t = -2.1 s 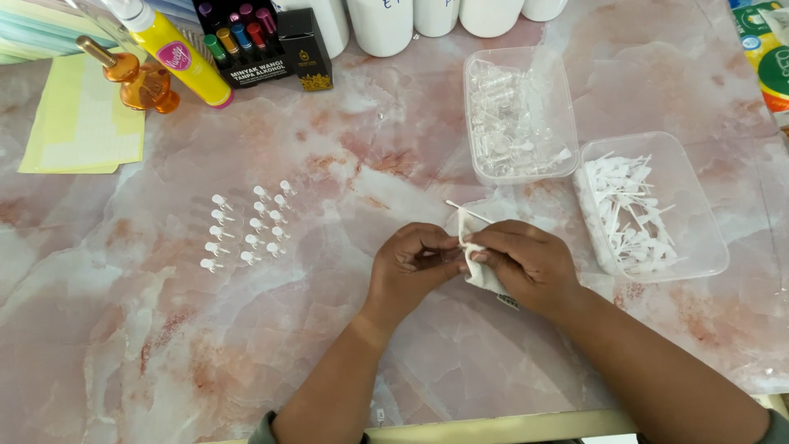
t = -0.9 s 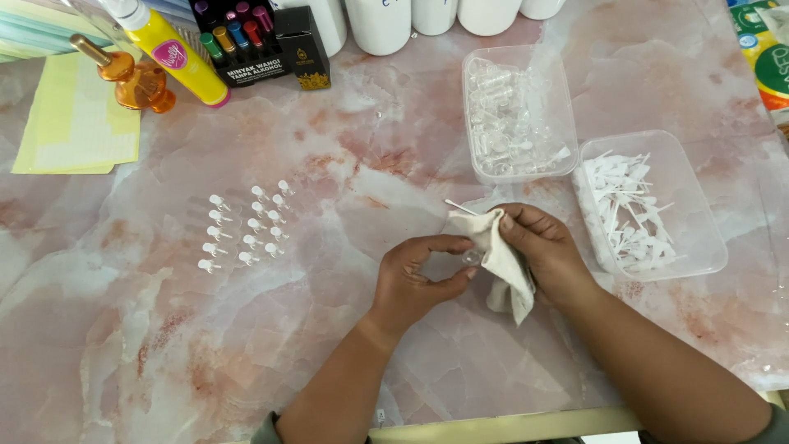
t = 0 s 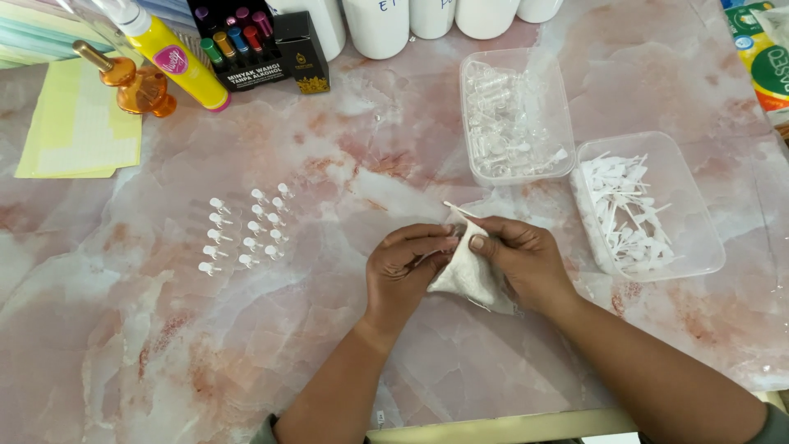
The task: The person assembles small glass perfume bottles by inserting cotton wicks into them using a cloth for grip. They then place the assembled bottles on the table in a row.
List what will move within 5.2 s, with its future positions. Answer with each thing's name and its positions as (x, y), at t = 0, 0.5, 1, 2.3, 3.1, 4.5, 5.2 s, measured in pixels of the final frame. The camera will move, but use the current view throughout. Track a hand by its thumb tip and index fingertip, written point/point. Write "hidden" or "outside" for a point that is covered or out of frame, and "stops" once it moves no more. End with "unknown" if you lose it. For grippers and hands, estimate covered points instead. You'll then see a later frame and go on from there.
cream cloth: (469, 269) (477, 280) (475, 261) (547, 230) stops
small clear glass vial: (452, 234) (465, 245) (455, 243) (431, 234) (429, 231) (579, 201) (436, 222)
white plastic vial stopper: hidden hidden hidden hidden hidden (591, 177) (445, 219)
left hand: (457, 254)/(454, 239) (474, 253)/(469, 237) (467, 252)/(443, 217) (432, 246)/(418, 196) (432, 247)/(410, 190) (614, 211)/(573, 170) (443, 231)/(437, 209)
right hand: (465, 241)/(464, 223) (463, 240)/(458, 231) (470, 238)/(474, 228) (467, 245)/(470, 223) (450, 244)/(440, 210) (591, 197)/(586, 187) (460, 221)/(450, 209)

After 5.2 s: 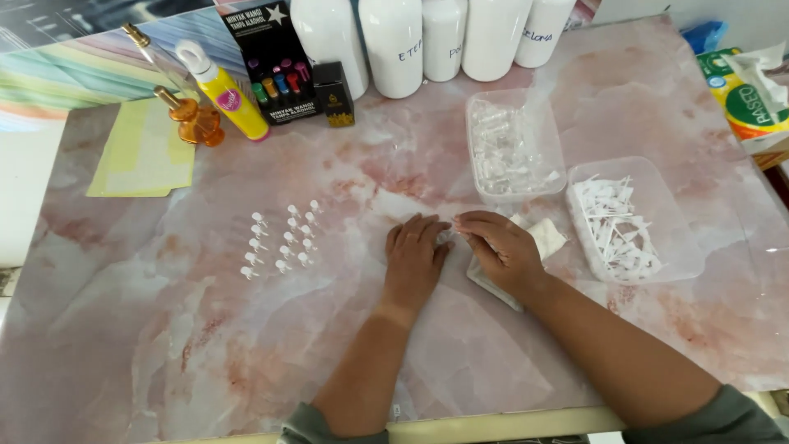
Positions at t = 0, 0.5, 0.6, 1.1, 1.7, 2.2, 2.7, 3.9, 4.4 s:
small clear glass vial: (445, 234) (443, 239) (441, 235) (439, 241) (443, 241) (443, 239) (440, 241) (430, 230) (333, 205)
white plastic vial stopper: (452, 226) (445, 232) (444, 229) (447, 235) (451, 236) (452, 235) (450, 234) (428, 225) (332, 203)
left hand: (452, 242)/(446, 222) (451, 243)/(446, 224) (453, 245)/(444, 219) (448, 248)/(445, 227) (450, 246)/(445, 227) (447, 246)/(443, 225) (446, 248)/(442, 226) (434, 247)/(411, 212) (366, 237)/(322, 221)
right hand: (465, 228)/(457, 217) (457, 236)/(447, 229) (459, 236)/(449, 227) (465, 242)/(454, 233) (468, 238)/(459, 234) (462, 245)/(456, 228) (465, 241)/(454, 230) (428, 234)/(434, 212) (334, 220)/(326, 176)

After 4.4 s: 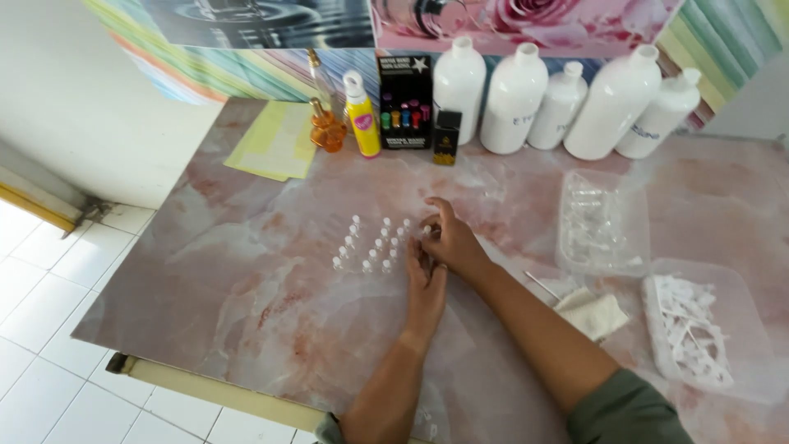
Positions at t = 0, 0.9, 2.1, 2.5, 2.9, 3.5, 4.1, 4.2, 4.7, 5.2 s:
small clear glass vial: hidden hidden hidden hidden hidden (605, 226) (609, 234) (596, 249) (498, 285) (515, 294)
clear plastic packet: (542, 290) (542, 290) (542, 290) (542, 290) (542, 290) (542, 290) (542, 290) (542, 290) (542, 290) (583, 351)
left hand: (446, 265)/(410, 240) (462, 258)/(415, 240) (504, 334)/(511, 291) (536, 368)/(547, 327) (541, 369)/(551, 327) (644, 209)/(618, 205) (603, 266)/(626, 216) (581, 285)/(598, 229) (509, 285)/(508, 258) (525, 302)/(525, 267)
right hand: (424, 242)/(428, 203) (423, 239)/(421, 200) (506, 304)/(495, 286) (541, 325)/(532, 308) (543, 326)/(535, 308) (608, 236)/(607, 219) (610, 241)/(606, 230) (601, 252)/(600, 241) (543, 307)/(543, 300) (538, 351)/(555, 324)

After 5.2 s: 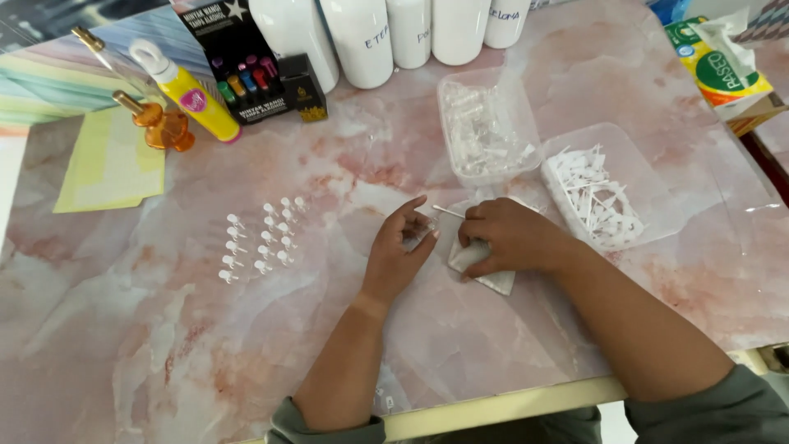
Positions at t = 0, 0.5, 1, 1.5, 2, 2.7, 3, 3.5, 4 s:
cream cloth: (524, 206) (517, 208) (522, 196) (520, 189) stops
small clear glass vial: (423, 231) (421, 224) (413, 219) (412, 219) (423, 231) (433, 227) stops
white cotton swab: (448, 211) (448, 211) (448, 211) (444, 255) (451, 225) (451, 222) (446, 221) (450, 226) (453, 223)
clear plastic packet: (485, 268) (472, 247) (488, 246) (458, 201) stops
left hand: (435, 234)/(423, 199) (430, 230)/(425, 197) (423, 222)/(416, 197) (424, 226)/(412, 198) (438, 236)/(427, 204) (436, 234)/(433, 208) (432, 235)/(426, 206) (433, 232)/(433, 206) (436, 234)/(437, 212)
right hand: (463, 278)/(471, 245) (453, 235)/(453, 229) (466, 225)/(462, 213) (447, 256)/(450, 250) (457, 222)/(455, 217) (461, 211)/(455, 207) (463, 209)/(455, 218) (464, 208)/(455, 206) (471, 198)/(461, 210)

